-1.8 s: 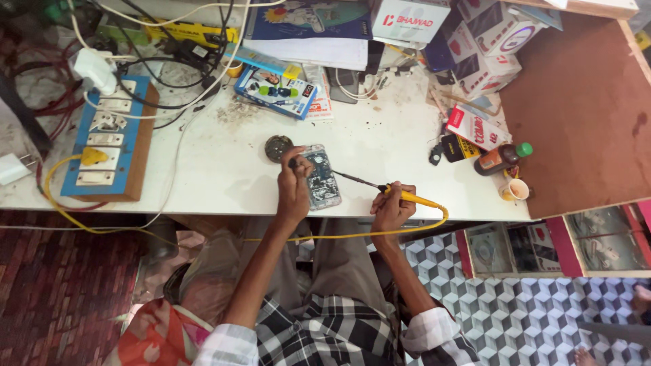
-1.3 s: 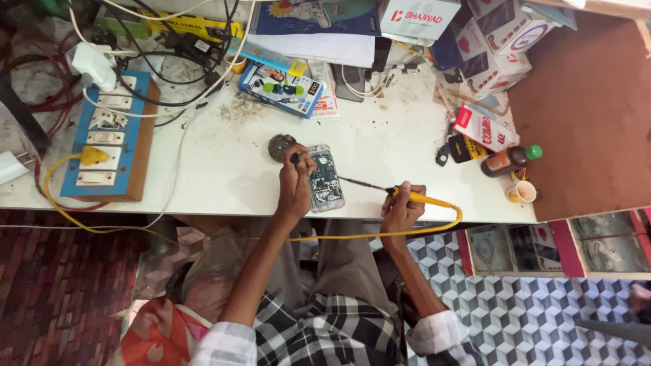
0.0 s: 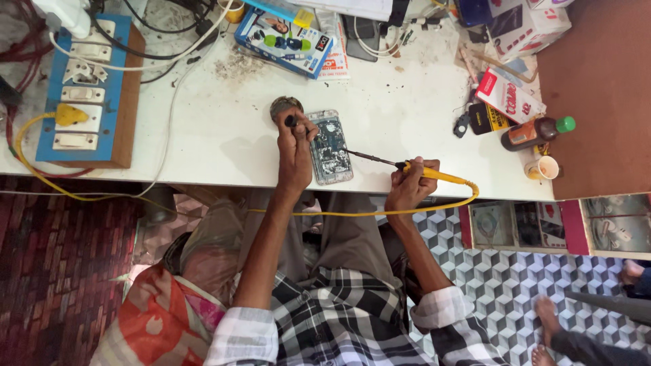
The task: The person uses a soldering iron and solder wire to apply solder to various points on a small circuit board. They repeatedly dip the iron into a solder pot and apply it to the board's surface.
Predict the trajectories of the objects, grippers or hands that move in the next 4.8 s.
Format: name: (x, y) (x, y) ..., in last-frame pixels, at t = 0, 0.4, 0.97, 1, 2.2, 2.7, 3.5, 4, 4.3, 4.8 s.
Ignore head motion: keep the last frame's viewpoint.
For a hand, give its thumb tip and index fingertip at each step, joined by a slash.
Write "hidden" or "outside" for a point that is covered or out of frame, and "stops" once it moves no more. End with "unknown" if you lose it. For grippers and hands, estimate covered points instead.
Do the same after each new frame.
yellow soldering iron: (417, 169) (418, 169) (415, 168) (415, 169) (404, 164) stops
small black-handled tool: (291, 121) (291, 122) (288, 120) (288, 120) (288, 120) (286, 121) stops
left hand: (298, 122)/(305, 117) (298, 121)/(303, 117) (295, 121)/(301, 116) (295, 120)/(301, 116) (295, 121)/(300, 117) (295, 122)/(300, 119) (293, 119)/(298, 117) stops
right hand: (421, 156)/(417, 168) (419, 156)/(414, 168) (419, 157)/(415, 168) (418, 157)/(415, 167) (405, 155)/(398, 161) stops

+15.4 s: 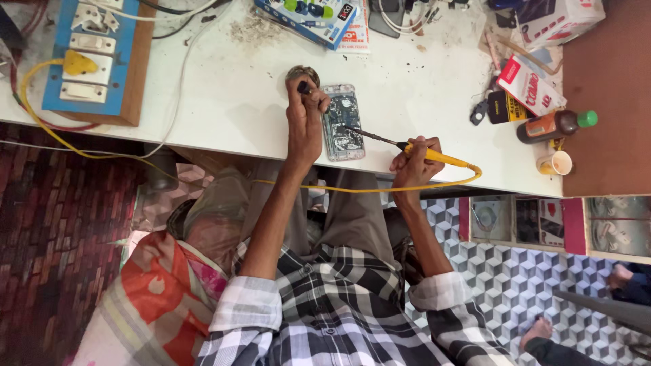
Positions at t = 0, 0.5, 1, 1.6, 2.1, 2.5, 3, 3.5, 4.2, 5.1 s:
yellow soldering iron: (417, 150) (419, 152) (429, 146) (428, 146) (429, 145) (425, 144) stops
small black-handled tool: (304, 87) (306, 88) (313, 83) (321, 84) (300, 86) (297, 84) stops
left hand: (314, 90)/(315, 85) (316, 90)/(317, 85) (321, 86)/(324, 79) (328, 88)/(336, 75) (308, 87)/(313, 76) (308, 84)/(311, 76) stops
right hand: (424, 137)/(414, 149) (423, 138)/(418, 150) (418, 142)/(427, 134) (427, 135)/(416, 139) (431, 135)/(420, 143) (428, 133)/(417, 140) stops

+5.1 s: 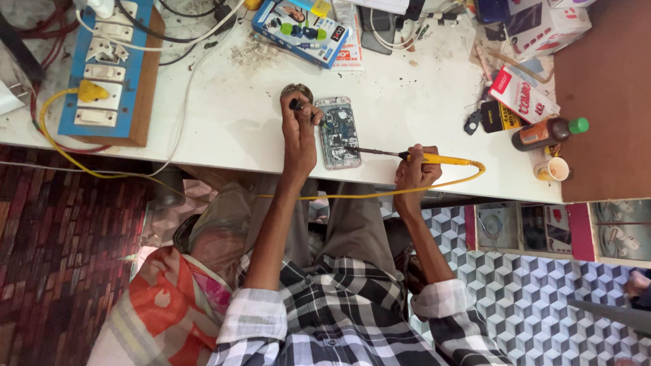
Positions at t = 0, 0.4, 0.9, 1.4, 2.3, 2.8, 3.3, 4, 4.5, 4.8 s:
yellow soldering iron: (420, 157) (416, 155) (420, 157) (414, 156) (416, 155) (410, 150) (431, 143) (422, 141) stops
right hand: (420, 145)/(411, 156) (414, 143)/(405, 154) (419, 145)/(410, 154) (412, 145)/(404, 152) (413, 142)/(406, 152) (405, 140)/(397, 148) (429, 131)/(418, 136) (420, 130)/(412, 136) stops

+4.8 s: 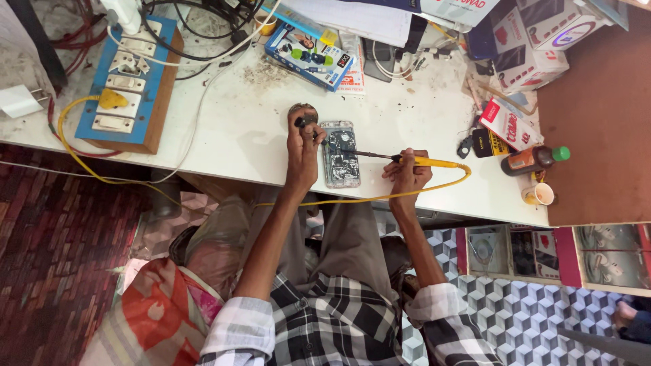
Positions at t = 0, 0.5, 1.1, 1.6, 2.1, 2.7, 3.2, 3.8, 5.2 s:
yellow soldering iron: (412, 160) (411, 160) (429, 163) (426, 164) (419, 163) (417, 169) (414, 174) (414, 180) (418, 172)
small black-handled tool: (300, 122) (300, 123) (311, 119) (314, 124) (313, 124) (313, 124) (315, 124) (323, 120) (303, 127)
left hand: (306, 124)/(312, 114) (307, 126)/(315, 113) (316, 122)/(324, 113) (320, 127)/(325, 113) (324, 127)/(324, 111) (323, 125)/(324, 110) (324, 128)/(326, 113) (331, 124)/(335, 116) (316, 129)/(315, 115)
right hand: (411, 149)/(403, 155) (409, 149)/(403, 159) (428, 156)/(425, 149) (433, 153)/(421, 150) (421, 155)/(415, 161) (417, 159)/(414, 167) (413, 164)/(412, 174) (413, 170)/(410, 179) (419, 162)/(415, 170)

